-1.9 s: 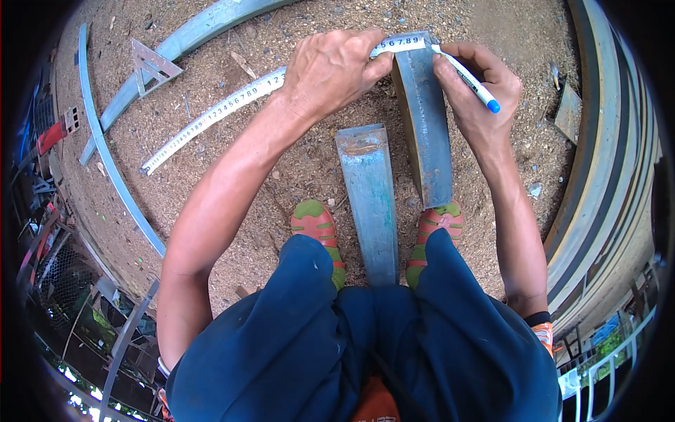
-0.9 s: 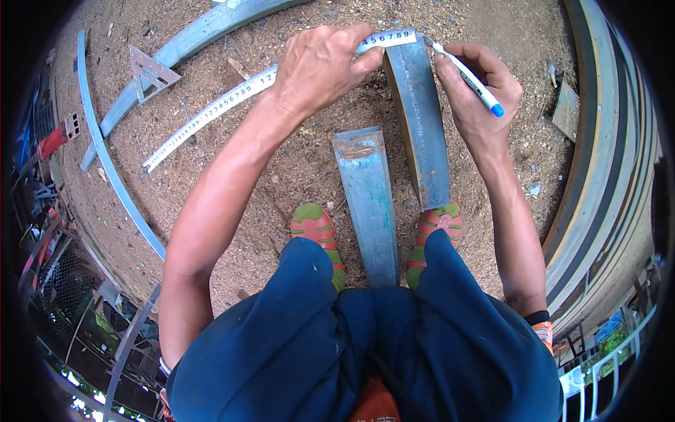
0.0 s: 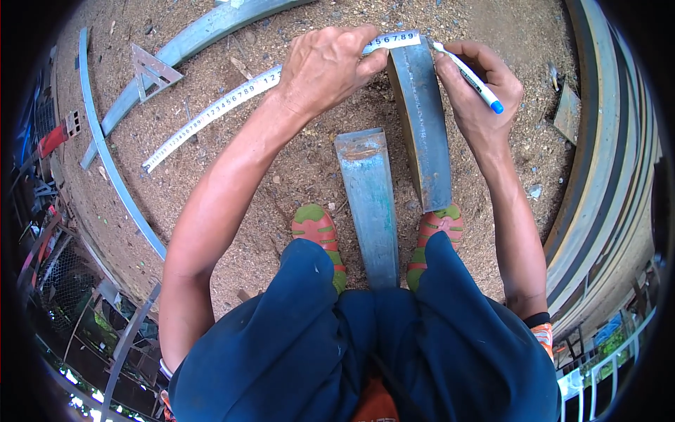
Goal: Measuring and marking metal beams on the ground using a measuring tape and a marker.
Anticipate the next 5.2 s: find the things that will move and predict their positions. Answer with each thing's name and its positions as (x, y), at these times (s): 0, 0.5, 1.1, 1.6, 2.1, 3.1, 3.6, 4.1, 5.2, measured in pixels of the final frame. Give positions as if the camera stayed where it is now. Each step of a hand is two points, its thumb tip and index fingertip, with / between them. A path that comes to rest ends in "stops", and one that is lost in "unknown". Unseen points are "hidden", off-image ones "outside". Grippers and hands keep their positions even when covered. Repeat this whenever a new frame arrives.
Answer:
white measuring tape strip: (267, 79) (266, 78) (270, 93) (277, 109) (277, 111) (269, 93) (267, 91) (267, 93) (276, 111)
white marker with blue end: (469, 77) (465, 75) (464, 86) (466, 106) (466, 111) (467, 88) (465, 90) (463, 92) (464, 113)
left hand: (382, 55)/(367, 37) (383, 54)/(367, 35) (382, 63)/(372, 54) (388, 85)/(377, 66) (389, 85)/(378, 67) (384, 68)/(373, 51) (385, 66)/(373, 56) (384, 69)/(374, 53) (390, 86)/(377, 71)
right hand: (439, 58)/(446, 46) (433, 57)/(441, 45) (435, 68)/(441, 58) (439, 88)/(446, 77) (441, 93)/(447, 83) (440, 70)/(447, 58) unknown

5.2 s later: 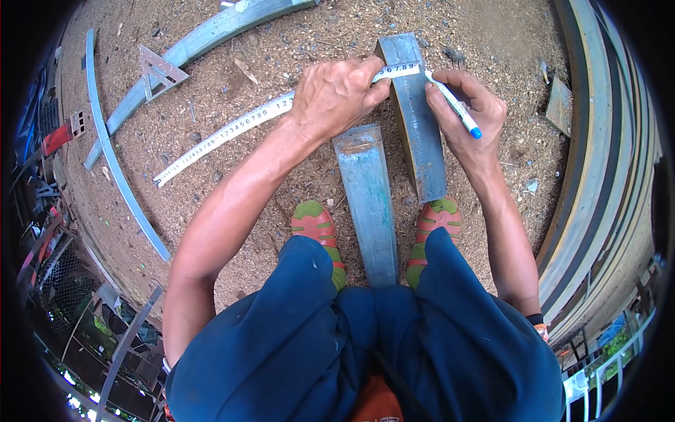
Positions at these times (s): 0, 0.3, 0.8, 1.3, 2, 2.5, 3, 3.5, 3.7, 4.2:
white measuring tape strip: (276, 107) (280, 115) (286, 133) (293, 150) (298, 163) stops
white marker with blue end: (454, 103) (455, 111) (459, 132) (460, 146) (460, 164) stops
left hand: (383, 82)/(372, 70) (386, 94)/(375, 82) (392, 110)/(379, 105) (395, 129)/(383, 119) (399, 140)/(384, 134) unknown
right hand: (430, 88)/(437, 76) (432, 97)/(438, 84) (438, 117)/(443, 104) unknown

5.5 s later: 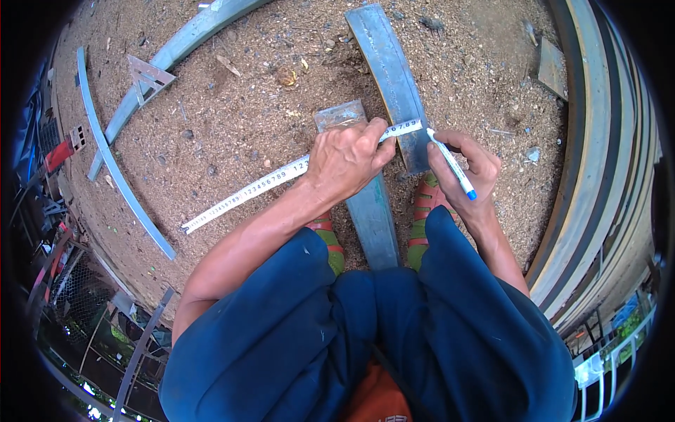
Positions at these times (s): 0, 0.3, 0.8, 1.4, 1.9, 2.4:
white measuring tape strip: (293, 169) (294, 174) (298, 181) (302, 189) (304, 196) (305, 199)
white marker with blue end: (451, 162) (451, 168) (453, 176) (454, 185) (454, 190) (454, 194)
left hand: (390, 142)/(376, 134) (390, 147)/(376, 139) (391, 151)/(377, 152) (395, 163)/(381, 155) (397, 169)/(383, 163) (398, 173)/(385, 165)
right hand: (433, 148)/(439, 137) (433, 151)/(438, 140) (435, 160)/(440, 148) (437, 168)/(443, 157) (437, 173)/(443, 163) (439, 177)/(444, 166)

